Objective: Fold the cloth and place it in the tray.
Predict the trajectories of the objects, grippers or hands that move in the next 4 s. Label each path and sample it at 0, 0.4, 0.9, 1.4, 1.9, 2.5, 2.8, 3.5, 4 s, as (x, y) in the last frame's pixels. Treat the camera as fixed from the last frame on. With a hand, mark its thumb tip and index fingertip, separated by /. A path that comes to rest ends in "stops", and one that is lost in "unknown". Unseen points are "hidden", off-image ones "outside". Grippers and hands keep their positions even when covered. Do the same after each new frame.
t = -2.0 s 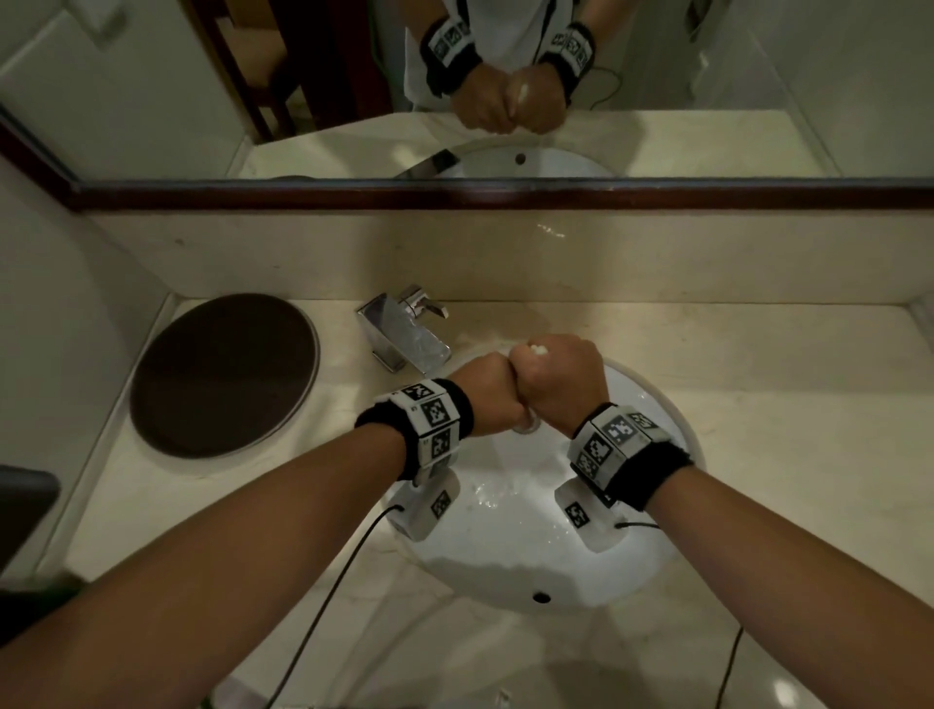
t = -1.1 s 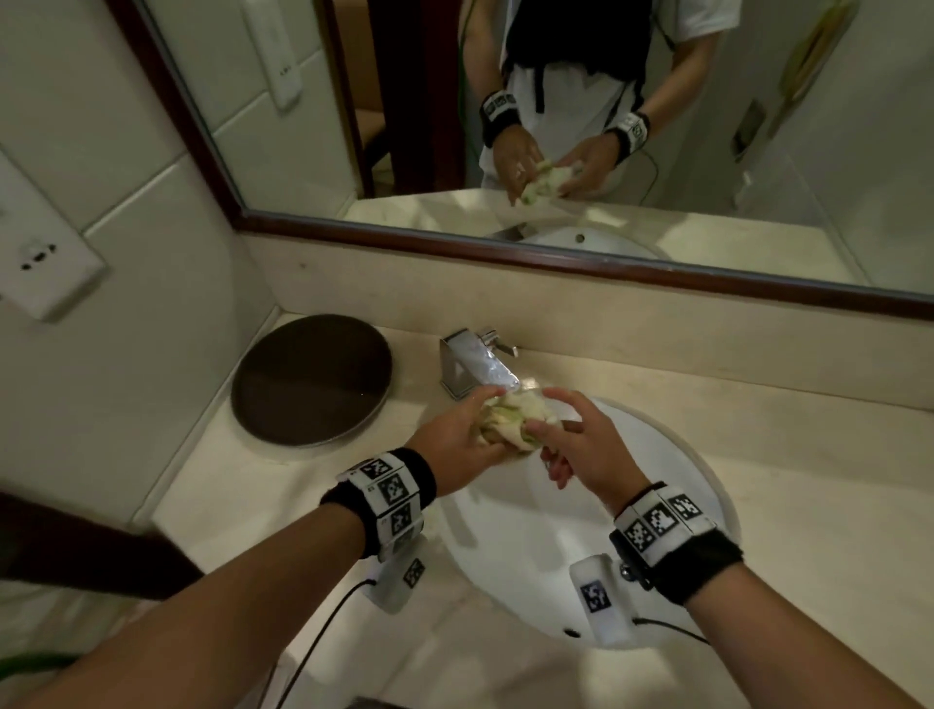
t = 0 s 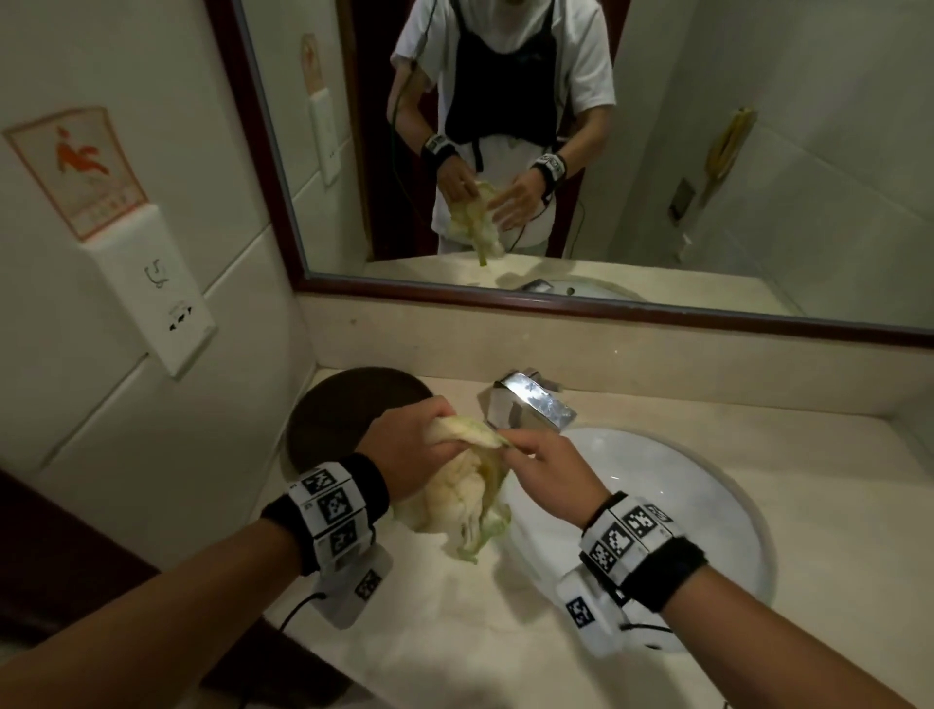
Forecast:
pale yellow cloth with green trim: (461, 485) (458, 484) (465, 507) (434, 497) (447, 485) (453, 443) (449, 462) (432, 566) (431, 559)
left hand: (469, 439)/(455, 431) (462, 454)/(456, 442) (452, 476)/(445, 461) (456, 453)/(450, 433) (406, 507)/(399, 499) (403, 407)/(403, 405) (395, 480)/(398, 472) (389, 550)/(390, 543) (392, 537)/(389, 536)
right hand: (498, 445)/(473, 441) (471, 465)/(462, 446) (470, 461)/(477, 450) (478, 488)/(467, 473) (474, 434)/(476, 422) (523, 399)/(526, 390) (514, 455)/(516, 445) (478, 529)/(471, 525) (465, 519)/(457, 510)

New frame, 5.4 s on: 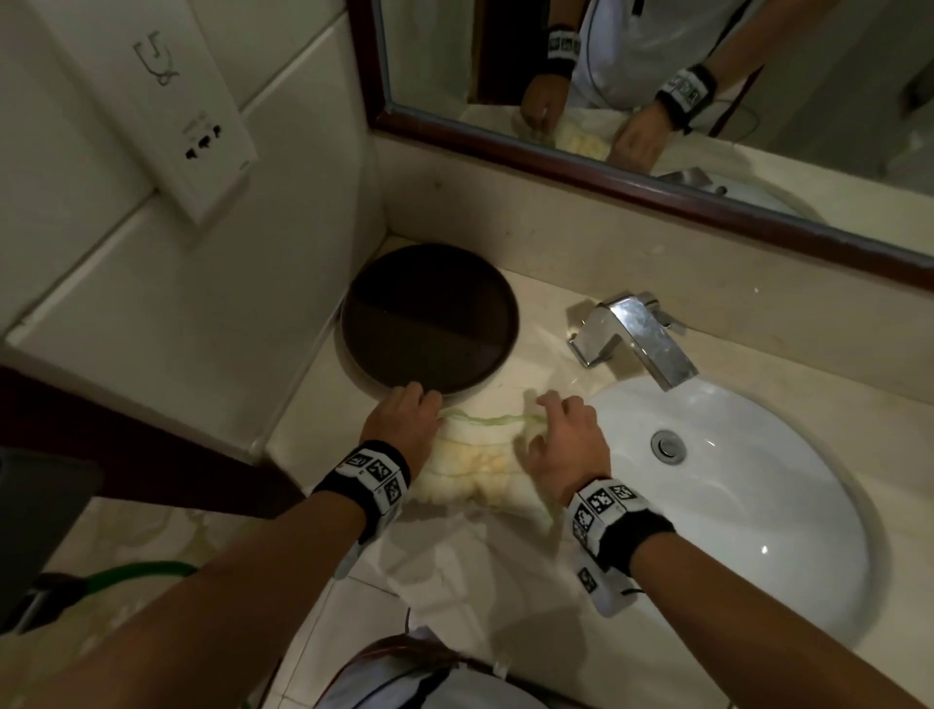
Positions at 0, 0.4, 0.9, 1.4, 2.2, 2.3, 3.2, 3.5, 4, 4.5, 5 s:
pale yellow cloth with green trim: (479, 459) (469, 449) (468, 461) (471, 460) (474, 460) (479, 461) (538, 451) (542, 463) (530, 467) stops
left hand: (429, 448)/(421, 428) (436, 523)/(444, 491) (413, 503)/(434, 464) (407, 480)/(394, 457) (419, 469)/(403, 482) (430, 464)/(411, 478) (571, 481)/(556, 485) (531, 469)/(526, 454) (515, 490)/(503, 446) (512, 471)/(497, 439) (531, 475)/(506, 456)
right hand: (529, 439)/(539, 402) (473, 489)/(469, 457) (497, 507)/(488, 461) (455, 517)/(446, 489) (491, 513)/(472, 486) (509, 500)/(493, 477) (579, 499)/(560, 493) (581, 459)/(574, 459) (564, 431)/(561, 434) (561, 443)/(569, 433) (562, 456)/(563, 437)

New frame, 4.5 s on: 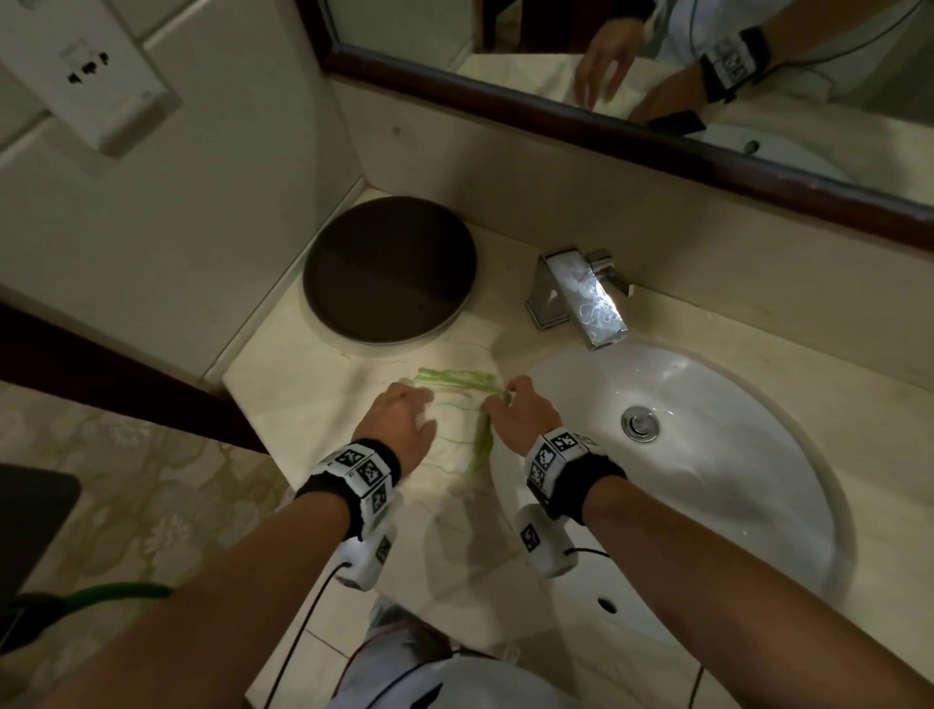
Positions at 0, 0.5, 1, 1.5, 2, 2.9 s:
pale yellow cloth with green trim: (455, 420) (460, 424) (474, 396) (408, 307) (372, 282) (381, 271)
left hand: (434, 420)/(430, 389) (450, 425)/(432, 405) (453, 388)/(452, 362) (382, 299)/(380, 280) (350, 278)/(351, 255) (365, 288)/(374, 267)
right hand: (490, 398)/(507, 391) (490, 411)/(502, 395) (491, 403)/(510, 373) (429, 305)/(445, 278) (400, 273)/(423, 248) (386, 292)/(402, 266)

